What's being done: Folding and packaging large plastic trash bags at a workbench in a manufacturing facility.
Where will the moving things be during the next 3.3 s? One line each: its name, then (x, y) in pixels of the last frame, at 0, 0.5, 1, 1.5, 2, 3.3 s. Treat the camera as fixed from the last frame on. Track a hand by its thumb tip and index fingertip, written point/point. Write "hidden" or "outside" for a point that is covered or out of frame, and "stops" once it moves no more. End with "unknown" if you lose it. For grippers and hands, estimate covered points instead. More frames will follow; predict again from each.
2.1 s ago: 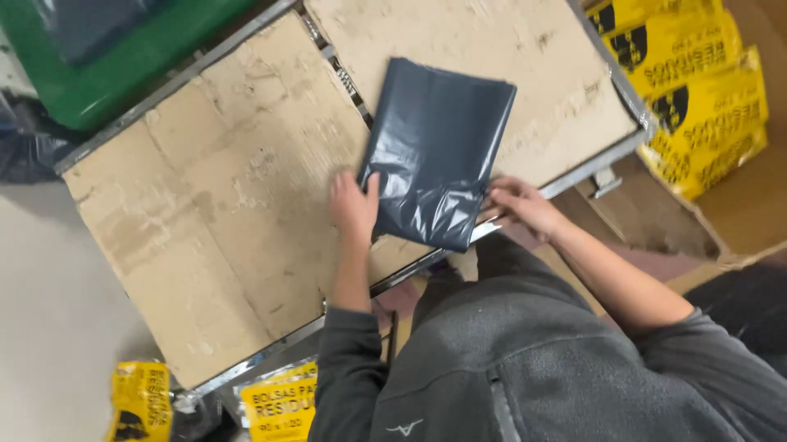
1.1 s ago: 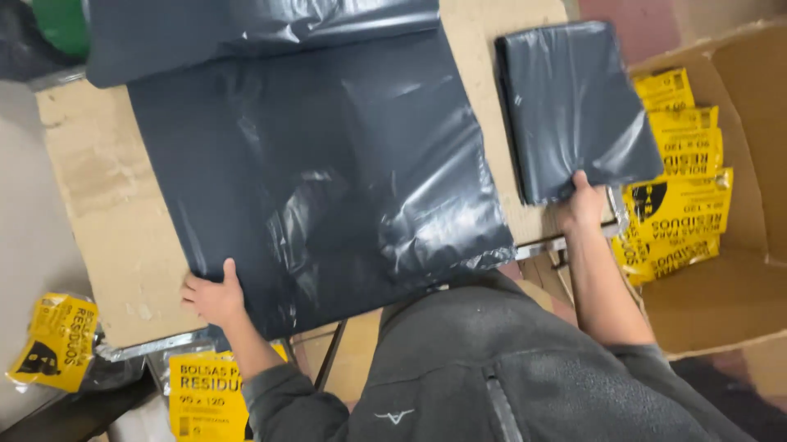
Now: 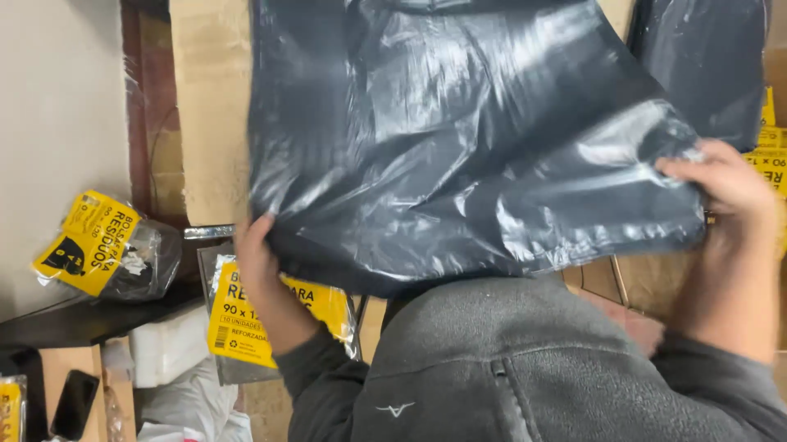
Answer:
batch of black trash bags: (443, 135) (404, 87) outside outside outside (421, 52)
left hand: (267, 219)/(265, 200) (150, 117)/(173, 110) (253, 67)/(252, 78) (268, 67)/(268, 76) (324, 129)/(314, 137) (240, 11)/outside
right hand: (666, 170)/(659, 160) (730, 40)/(720, 36) outside outside (652, 65)/(655, 70) (567, 1)/outside

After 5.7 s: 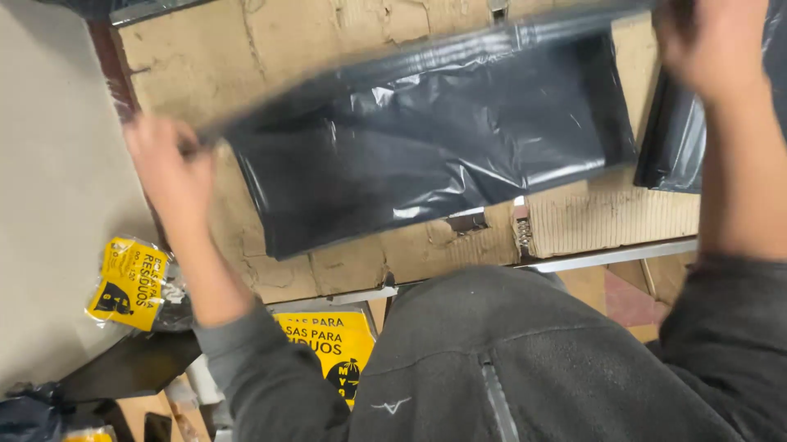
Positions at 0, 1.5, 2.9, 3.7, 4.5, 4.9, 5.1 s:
batch of black trash bags: (430, 129) (433, 110) hidden (562, 66) (331, 72) (370, 6) (375, 4)
yellow printed packaging sleeve: (320, 356) (320, 356) (320, 356) (193, 235) (179, 176) (220, 122) (216, 134)
left hand: (211, 158)/(196, 149) (348, 244)/(342, 222) (394, 184)/(393, 167) (260, 238)/(258, 237) (334, 206)/(322, 187) (320, 191)/(320, 198) (342, 193)/(323, 202)
right hand: (678, 48)/(683, 35) (410, 220)/(396, 169) unknown

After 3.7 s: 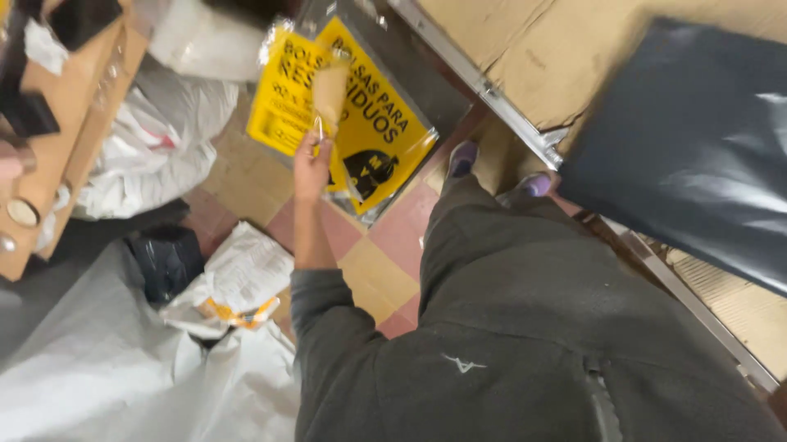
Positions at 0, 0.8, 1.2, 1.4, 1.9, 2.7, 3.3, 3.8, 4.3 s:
batch of black trash bags: (689, 147) (561, 26) outside outside outside (505, 201) (476, 158) (418, 133) (418, 135)
yellow printed packaging sleeve: (299, 96) (538, 12) outside outside outside outside outside outside outside
left hand: (332, 143)/(331, 141) (528, 149)/(535, 124) (527, 127)/(523, 134) (566, 140)/(545, 138) (565, 59)/(577, 46) (443, 82)/(436, 75) (346, 90)/(341, 70) (328, 90)/(328, 82) (331, 112)/(330, 99)
right hand: (747, 188)/(748, 198) (565, 68)/(544, 61) (624, 46)/(589, 47) (629, 48)/(598, 49) (666, 32)/(632, 33) (581, 229)/(563, 229) (542, 194)/(541, 185) (496, 258)/(488, 257) (486, 53)/(482, 56)

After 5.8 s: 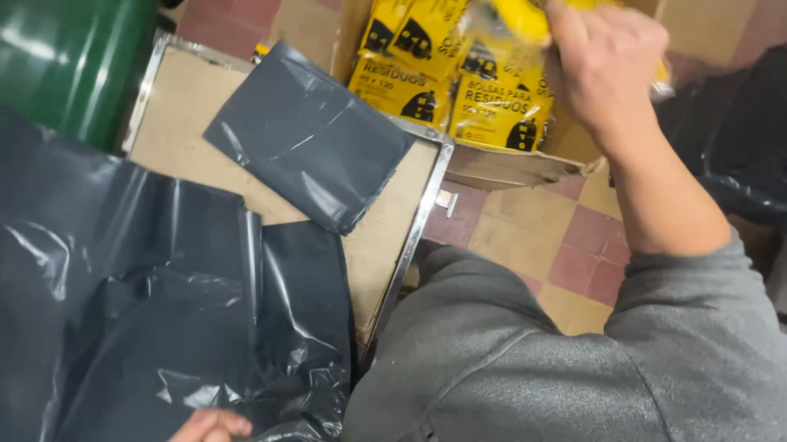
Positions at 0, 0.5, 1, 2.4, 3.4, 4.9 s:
batch of black trash bags: (148, 301) (172, 367) (197, 323) (166, 272) (209, 295) (248, 319)
left hand: (176, 426)/(167, 421) outside (384, 279)/(385, 268) outside outside outside
right hand: (563, 50)/(558, 30) (229, 250)/(205, 227) (246, 284)/(261, 249) (110, 56)/(108, 78) (225, 168)/(219, 138) (214, 155)/(203, 162)

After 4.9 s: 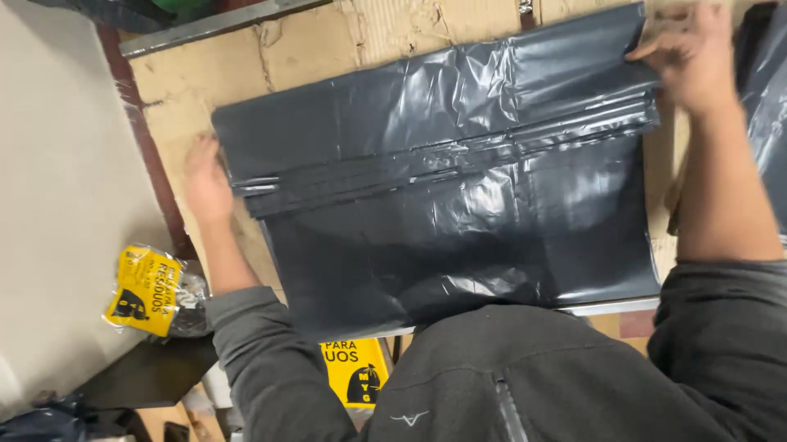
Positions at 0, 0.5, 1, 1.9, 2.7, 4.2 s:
batch of black trash bags: (449, 178) (420, 197) (443, 154) (483, 159) (514, 139) (639, 173)
left hand: (214, 159)/(208, 138) (255, 197)/(241, 164) (230, 207)/(215, 205) (360, 218)/(319, 206) (405, 247)/(404, 239) (529, 256)/(524, 243)
right hand: (669, 57)/(656, 48) (512, 63)/(506, 21) (608, 18)/(620, 13) (550, 149)/(590, 96) (460, 253)/(444, 208) (770, 140)/outside

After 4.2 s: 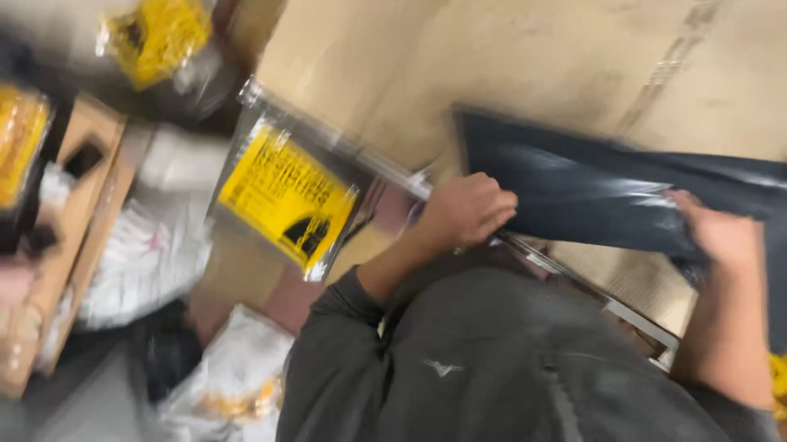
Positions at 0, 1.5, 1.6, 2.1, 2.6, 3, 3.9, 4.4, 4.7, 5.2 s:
batch of black trash bags: (590, 190) (408, 199) (411, 197) (436, 133) (546, 157) (455, 221) (435, 191) (358, 190) (373, 186) (366, 177)
yellow printed packaging sleeve: (289, 196) (268, 126) (287, 127) (350, 90) (298, 89) (293, 89) (305, 100) (315, 85) (324, 76) (313, 72)
left hand: (505, 216)/(504, 205) (329, 176)/(326, 170) (354, 187)/(347, 171) (351, 184)/(355, 171) (326, 161)/(325, 156) (340, 156)/(327, 151) (300, 170)/(293, 166) (286, 162)/(285, 157) (294, 170)/(292, 174) (296, 178)/(293, 182)
right hand: (673, 202)/(685, 199) (441, 208)/(443, 205) (425, 198)/(425, 192) (435, 147)/(432, 143) (576, 203)/(578, 195) (500, 253)/(505, 246) (475, 221)/(478, 215) (420, 248)/(419, 245) (420, 134)/(424, 134) (399, 126)/(404, 111)

